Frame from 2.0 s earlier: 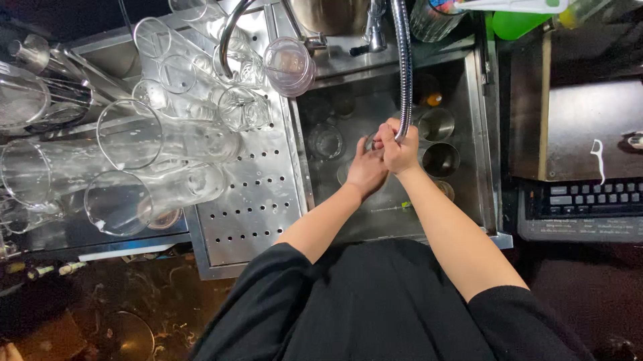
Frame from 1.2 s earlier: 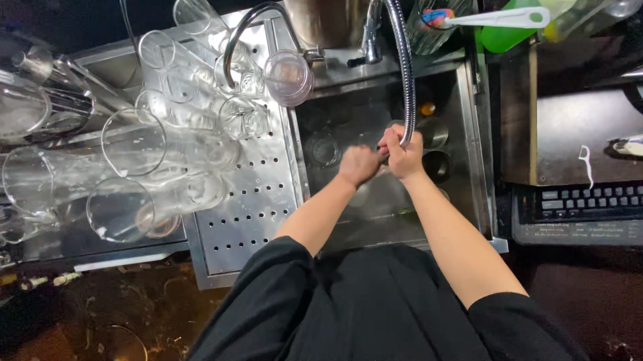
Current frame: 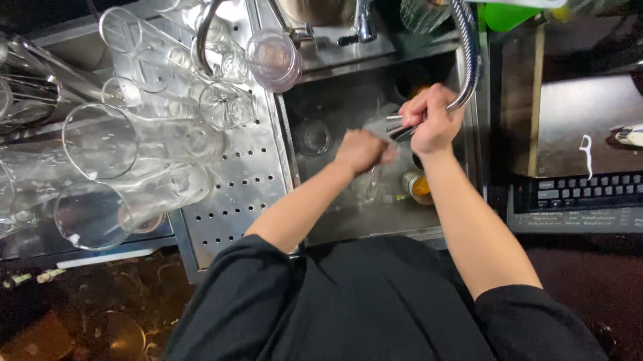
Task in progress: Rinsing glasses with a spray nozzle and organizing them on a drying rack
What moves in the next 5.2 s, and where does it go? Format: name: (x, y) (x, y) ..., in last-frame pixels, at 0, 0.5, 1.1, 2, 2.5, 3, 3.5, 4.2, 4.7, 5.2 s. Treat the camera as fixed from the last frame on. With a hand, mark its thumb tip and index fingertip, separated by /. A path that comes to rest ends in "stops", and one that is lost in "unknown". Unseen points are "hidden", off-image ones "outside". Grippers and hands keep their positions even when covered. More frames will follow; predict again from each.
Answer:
chrome spray nozzle on flexible hose: (401, 126) (387, 146) (387, 148) (394, 150) (421, 149) (443, 137) stops
tall clear flared glass: (370, 172) (367, 170) (365, 170) (370, 172) (361, 177) (394, 173) (414, 188) outside (19, 242) outside
chrome faucet lever handle: (348, 40) (348, 40) (348, 40) (353, 41) (360, 35) stops
left hand: (380, 151)/(375, 155) (376, 173)/(368, 176) (371, 174)/(365, 179) (384, 179)/(379, 178) (364, 145)/(365, 143) (366, 109)/(368, 122) (358, 124)/(359, 141) outside/(80, 347) outside outside
right hand: (433, 84)/(416, 115) (406, 107)/(391, 133) (406, 122)/(382, 134) (337, 41)/(358, 32) (422, 115)/(431, 125) (459, 164)/(467, 154) (514, 232)/(480, 206) (290, 252)/(284, 249) (290, 264)/(285, 260) (298, 241)/(291, 240)

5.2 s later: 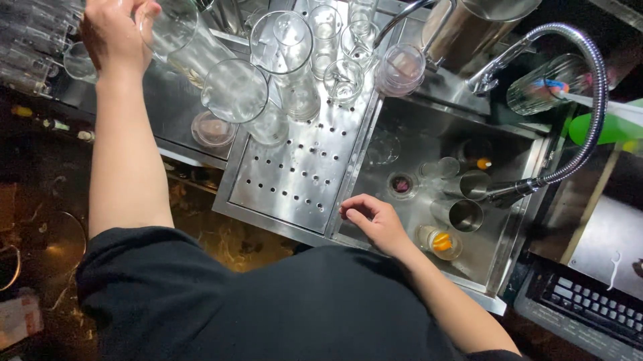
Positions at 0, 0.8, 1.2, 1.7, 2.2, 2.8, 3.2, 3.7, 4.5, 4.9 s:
chrome spray nozzle on flexible hose: (510, 193) (510, 193) (510, 193) (514, 186) (444, 191) (423, 188) (425, 192) (418, 186) (411, 193) (411, 193)
tall clear flared glass: (193, 48) (171, 73) (90, 115) (361, 189) (399, 198) (382, 196) (374, 200) (384, 196) (392, 208) (393, 211)
chrome faucet lever handle: (482, 85) (482, 85) (482, 85) (482, 85) (482, 85) (465, 84) stops
left hand: outside/(146, 16) (177, 65)/(158, 88) (61, 140)/(74, 181) (355, 221)/(342, 219) (399, 213)/(398, 212) (392, 202)/(386, 201) (377, 202)/(372, 205) (382, 207)/(378, 207) (385, 195)/(388, 199) (392, 204)/(399, 200)
right hand: (349, 212)/(342, 209) (346, 214)/(341, 210) (355, 205)/(349, 198) (514, 183)/(553, 173) (458, 179)/(462, 174) (468, 121)/(460, 88) (500, 170)/(458, 187) (437, 156)/(436, 177) (433, 162)/(433, 181) (434, 162)/(433, 181)

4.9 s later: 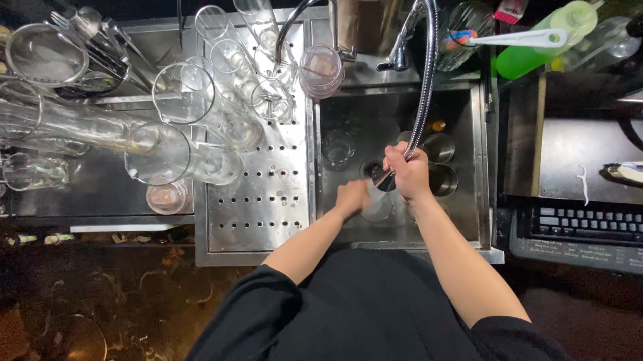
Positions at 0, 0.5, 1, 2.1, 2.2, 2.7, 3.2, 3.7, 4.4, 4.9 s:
left hand: (369, 197)/(375, 190) (375, 195)/(385, 185) (367, 190)/(372, 181) (372, 182)/(376, 176) (369, 187)/(374, 177) (368, 195)/(374, 185) (372, 195)/(379, 190) (377, 196)/(382, 186) (379, 195)/(380, 191) (376, 192)/(375, 193)

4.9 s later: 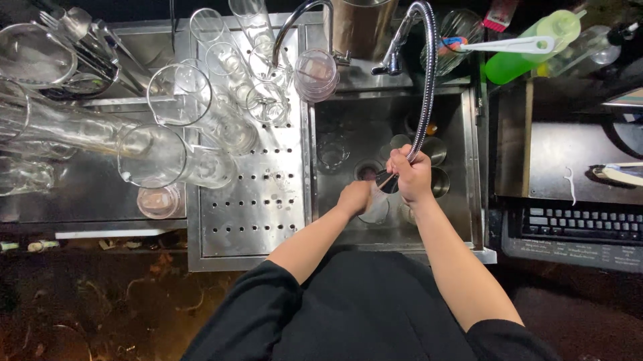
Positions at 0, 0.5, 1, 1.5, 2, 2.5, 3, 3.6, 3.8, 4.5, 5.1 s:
left hand: (370, 194)/(369, 195) (369, 195)/(377, 189) (367, 186)/(372, 185) (370, 183)/(382, 180) (373, 188)/(380, 181) (370, 203)/(367, 206) (371, 204)/(367, 209) (369, 205)/(366, 207) (367, 207)/(365, 211) (370, 206)/(370, 211) (372, 205)/(370, 207)

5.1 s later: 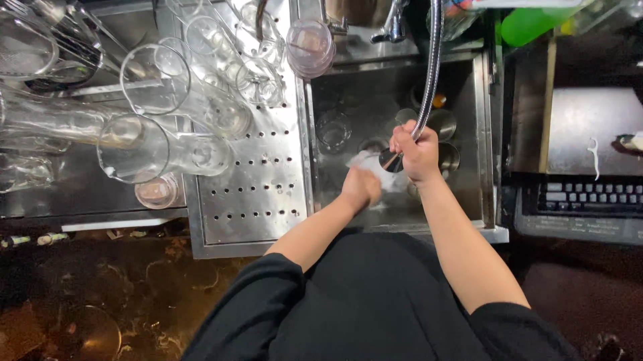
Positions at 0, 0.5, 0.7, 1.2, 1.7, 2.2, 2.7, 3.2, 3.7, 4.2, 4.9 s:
chrome spray nozzle on flexible hose: (393, 159) (390, 158) (391, 159) (400, 155) (414, 148) (416, 146) (416, 144) (414, 138) (399, 148) (388, 152) (392, 154)
tall clear flared glass: (374, 175) (371, 178) (373, 178) (372, 179) (371, 169) (380, 165) (384, 169) (367, 169) (368, 176) (359, 173) (366, 176)
left hand: (376, 185)/(374, 187) (379, 188)/(374, 188) (375, 185)/(372, 190) (384, 153)/(379, 160) (387, 131)/(382, 139) (392, 126)/(385, 131) (387, 130)/(383, 131) (396, 139)/(386, 141) (373, 178)/(369, 183) (362, 182)/(359, 185) (368, 187)/(363, 189)
right hand: (396, 125)/(402, 145) (394, 125)/(401, 145) (396, 125)/(402, 145) (402, 123)/(408, 144) (415, 126)/(422, 143) (414, 129)/(424, 143) (415, 127)/(426, 142) (426, 114)/(433, 134) (407, 119)/(416, 138) (395, 120)/(401, 141) (399, 120)/(406, 140)

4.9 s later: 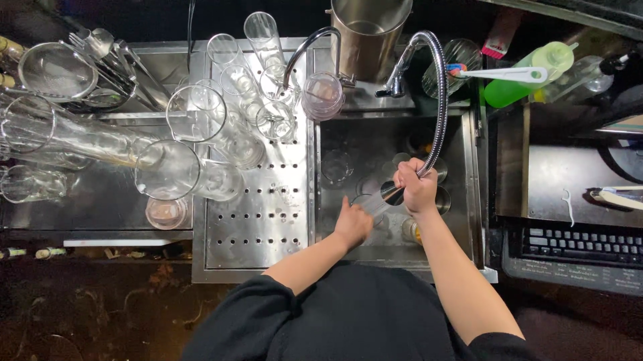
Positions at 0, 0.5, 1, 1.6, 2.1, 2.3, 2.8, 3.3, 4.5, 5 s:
chrome spray nozzle on flexible hose: (393, 193) (394, 193) (395, 192) (395, 192) (379, 187) (392, 186) (393, 195) (387, 192) (385, 205) (392, 198)
tall clear flared glass: (366, 213) (372, 214) (373, 214) (374, 213) (370, 220) (371, 212) (369, 199) (368, 208) (371, 223) (374, 218)
left hand: (368, 223)/(362, 225) (383, 232)/(374, 224) (383, 229)/(372, 227) (390, 231)/(375, 222) (378, 221)/(375, 227) (372, 224)/(369, 228) (370, 214)/(370, 214) (371, 221)/(371, 223) (378, 225)/(380, 224) (380, 228)/(378, 228)
right hand: (400, 163)/(406, 181) (401, 164)/(406, 182) (401, 164)/(406, 182) (401, 163)/(407, 182) (388, 164)/(393, 179) (395, 161)/(399, 177) (394, 169)/(398, 184) (390, 164)/(391, 177) (385, 174)/(389, 188) (392, 170)/(396, 185)

